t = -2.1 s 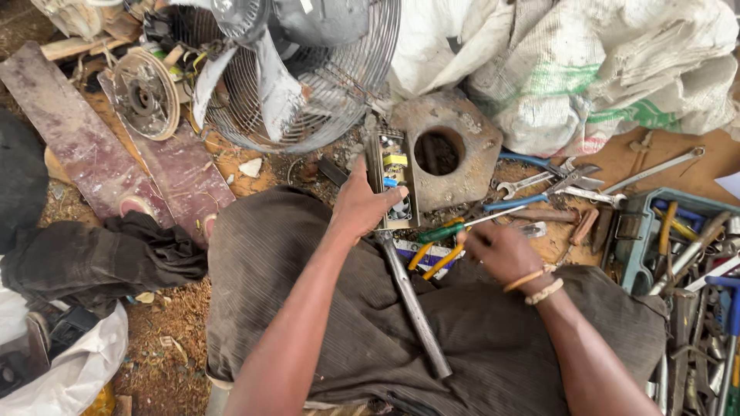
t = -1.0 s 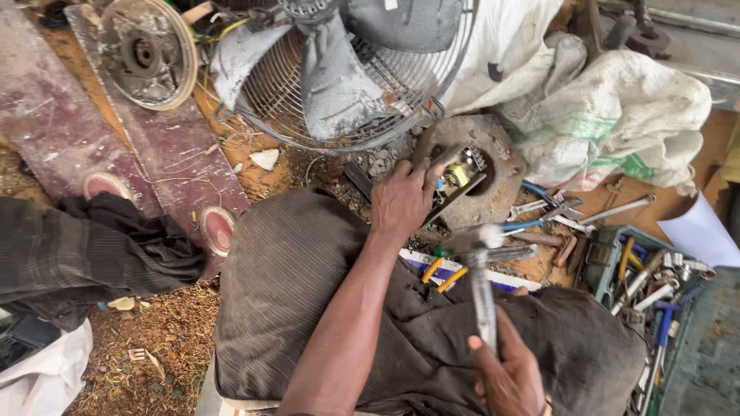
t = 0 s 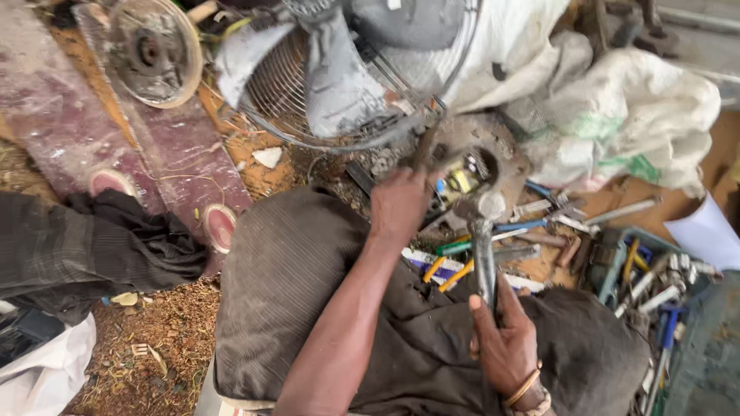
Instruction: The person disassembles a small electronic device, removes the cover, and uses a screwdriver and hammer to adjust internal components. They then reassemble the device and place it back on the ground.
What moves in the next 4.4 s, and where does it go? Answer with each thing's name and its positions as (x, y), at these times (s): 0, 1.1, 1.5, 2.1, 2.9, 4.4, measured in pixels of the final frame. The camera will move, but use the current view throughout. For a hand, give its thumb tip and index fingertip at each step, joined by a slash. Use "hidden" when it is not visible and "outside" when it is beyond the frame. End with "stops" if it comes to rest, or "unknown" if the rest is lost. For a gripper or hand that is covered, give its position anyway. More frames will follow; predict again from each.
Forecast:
open metal power supply with circuit board and fan: (457, 185) (462, 194) (490, 249) (492, 259) (417, 184) (438, 179)
steel-handled hammer: (484, 272) (447, 321) (463, 335) (463, 335) (443, 299) (463, 308)
left hand: (436, 179)/(425, 169) (447, 187)/(439, 172) (473, 221)/(472, 213) (476, 223)/(470, 219) (416, 169)/(383, 162) (421, 165)/(411, 159)
right hand: (473, 302)/(491, 272) (442, 313)/(437, 302) (530, 249)/(538, 234) (541, 250)/(545, 241) (432, 336)/(445, 308) (454, 322)/(454, 304)

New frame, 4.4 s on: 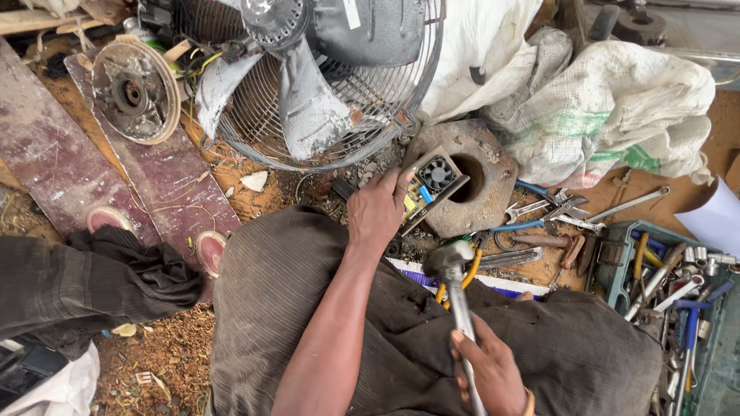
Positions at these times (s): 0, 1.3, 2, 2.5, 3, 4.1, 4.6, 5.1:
open metal power supply with circuit board and fan: (428, 187) (435, 195) (450, 198) (496, 234) (481, 229) (422, 207) (436, 197) (450, 195)
steel-handled hammer: (461, 318) (596, 298) (429, 336) (421, 337) stops
small brown-handled screwdriver: (571, 255) (571, 255) (571, 255) (571, 255) (571, 255) hidden hidden (587, 268)
left hand: (409, 175)/(399, 170) (422, 182)/(405, 186) (424, 187)/(420, 184) (468, 234)/(459, 212) (452, 225)/(452, 212) (390, 189)/(414, 195) (403, 183)/(432, 190) (418, 185)/(431, 176)
right hand: (456, 332)/(457, 313) (546, 316)/(574, 287) (429, 316)/(425, 299) (471, 271)/(479, 246) (472, 260)/(471, 240) (554, 247)/(569, 210) (559, 258)/(575, 251) (593, 287)/(591, 274)

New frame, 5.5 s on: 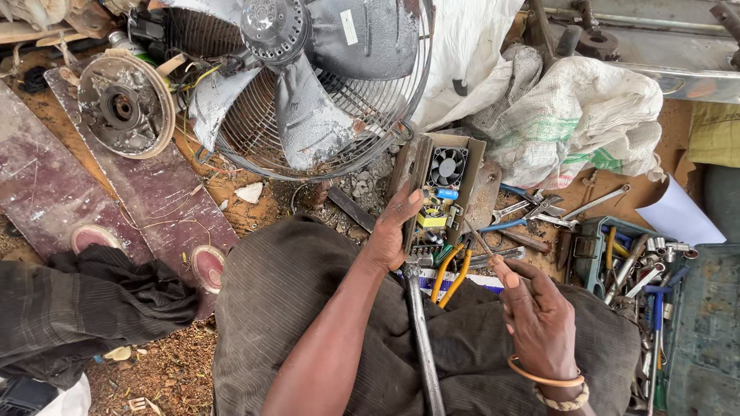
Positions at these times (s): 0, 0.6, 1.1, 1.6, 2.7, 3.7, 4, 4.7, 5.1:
open metal power supply with circuit board and fan: (441, 199) (443, 206) (433, 202) (432, 205) (432, 211) (418, 207) (422, 208) (425, 203) (447, 184)
green-handled screwdriver: (467, 238) (467, 238) (467, 238) (467, 238) (467, 238) (467, 238) (468, 237) (562, 278) (597, 292)
small brown-handled screwdriver: (489, 253) (480, 263) (473, 254) (467, 258) (467, 291) (541, 221) stops
left hand: (414, 196)/(422, 177) (422, 213)/(426, 177) (407, 208)/(421, 178) (405, 208)/(419, 179) (398, 187)/(450, 199) (436, 226)/(396, 177) (430, 225)/(410, 176) (432, 232)/(425, 205) (445, 186)/(430, 167)
right hand: (509, 276)/(501, 264) (498, 268)/(484, 254) (481, 265)/(473, 247) (471, 275)/(472, 251) (458, 304)/(470, 274) (469, 268)/(472, 253) (420, 266)/(425, 246) (547, 308)/(548, 294) (549, 318)/(549, 300)

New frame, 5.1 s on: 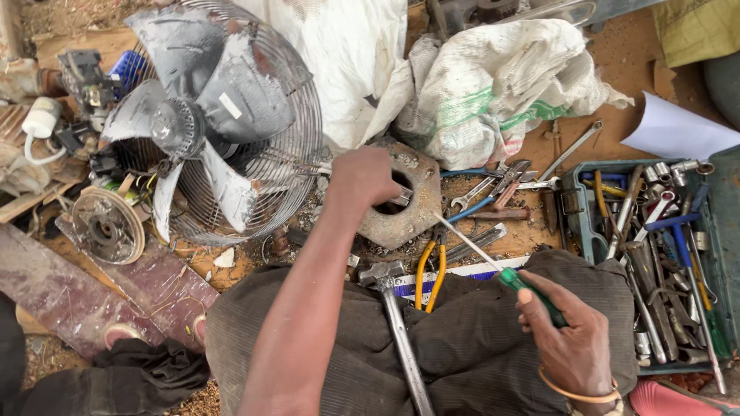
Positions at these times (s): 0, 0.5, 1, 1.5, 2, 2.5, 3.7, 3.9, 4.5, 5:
open metal power supply with circuit board and fan: (397, 191) (390, 186) (379, 191) (383, 188) (401, 187) (402, 189) (409, 185) (410, 183) (413, 188) (419, 183)
green-handled screwdriver: (499, 269) (491, 274) (477, 263) (463, 229) (456, 217) (467, 217) (477, 208) (492, 205) (478, 191) (481, 179)
left hand: (393, 193)/(377, 180) (406, 184)/(392, 177) (370, 156)/(354, 166) (404, 192)/(358, 149) (420, 187)/(389, 159) (422, 187)/(390, 159) (431, 184)/(397, 155) (437, 183)/(399, 153) stops
right hand: (525, 294)/(526, 273) (510, 295)/(514, 272) (494, 283)/(500, 265) (477, 251)/(486, 225) (474, 236)/(480, 209) (485, 241)/(492, 211) (491, 224)/(487, 200) (496, 217)/(497, 207) (525, 216)/(481, 191) (497, 198)/(484, 175)

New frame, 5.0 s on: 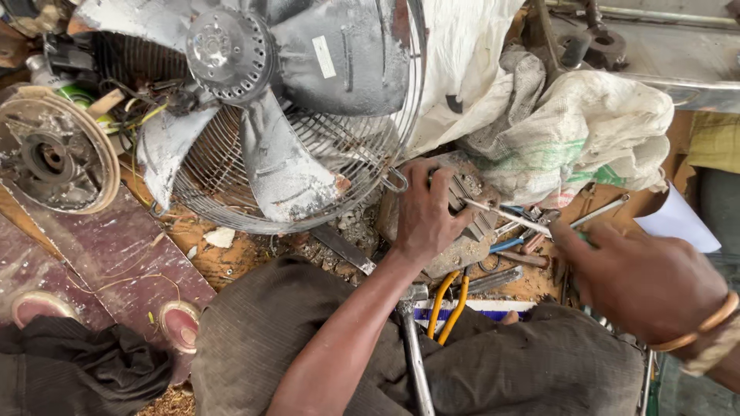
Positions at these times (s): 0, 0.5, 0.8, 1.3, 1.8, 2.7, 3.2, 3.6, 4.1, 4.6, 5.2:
open metal power supply with circuit board and fan: (460, 205) (462, 205) (461, 202) (458, 203) (456, 204) (457, 204) (458, 203) (457, 206) (505, 247) (476, 254) (499, 295)
green-handled screwdriver: (549, 233) (547, 214) (564, 210) (556, 218) (555, 215) (530, 205) (468, 208) (494, 206) (531, 267) (534, 314) (559, 350)
left hand: (477, 210)/(452, 171) (480, 206)/(451, 169) (478, 206)/(451, 169) (472, 206)/(448, 167) (470, 208)/(445, 167) (475, 215)/(447, 167) (466, 221)/(452, 165) (460, 214)/(451, 173) (493, 223)/(494, 194) (423, 227)/(440, 225) (455, 270)/(454, 251)
right hand: (564, 260)/(552, 229) (579, 245)/(571, 204) (604, 230)/(630, 205) (586, 249)/(605, 212) (519, 215)/(550, 193) (505, 202)/(510, 185) (474, 212)/(467, 190) (473, 210)/(484, 188) (537, 251)/(512, 240) (497, 293)/(526, 279) (523, 334)/(546, 314)

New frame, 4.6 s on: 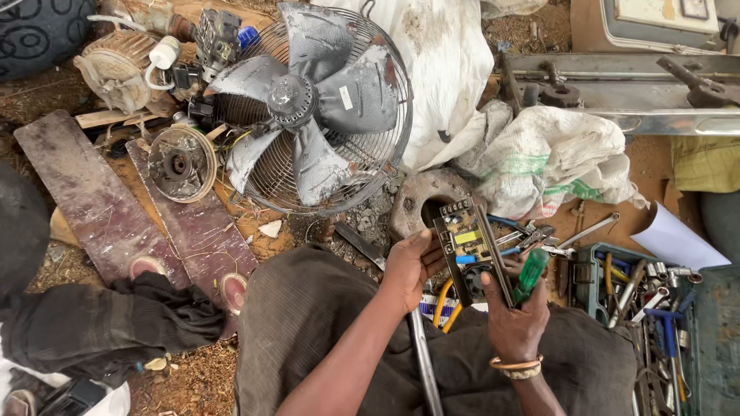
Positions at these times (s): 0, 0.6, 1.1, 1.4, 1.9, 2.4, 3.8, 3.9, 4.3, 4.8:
open metal power supply with circuit board and fan: (469, 250) (486, 276) (504, 297) (501, 297) (484, 287) (469, 299) (417, 295) (416, 295) (416, 287) (404, 285)
green-handled screwdriver: (520, 295) (543, 323) (554, 359) (547, 357) (533, 341) (530, 323) (456, 294) (458, 289) (445, 307) (436, 298)
left hand: (426, 231)/(441, 232) (448, 256)/(448, 242) (485, 305)/(477, 273) (485, 298)/(478, 271) (462, 288)/(458, 267) (446, 284)/(439, 275) (396, 308)/(387, 289) (396, 307)/(386, 292) (394, 289)/(394, 281) (417, 295)/(412, 279)
right hand: (486, 277)/(511, 266) (508, 306)/(530, 293) (519, 329)/(545, 326) (513, 329)/(538, 326) (498, 319)/(520, 315) (494, 310)/(508, 304) (436, 275)/(434, 286) (442, 275)/(443, 281) (425, 296)/(434, 297) (416, 289)/(428, 286)

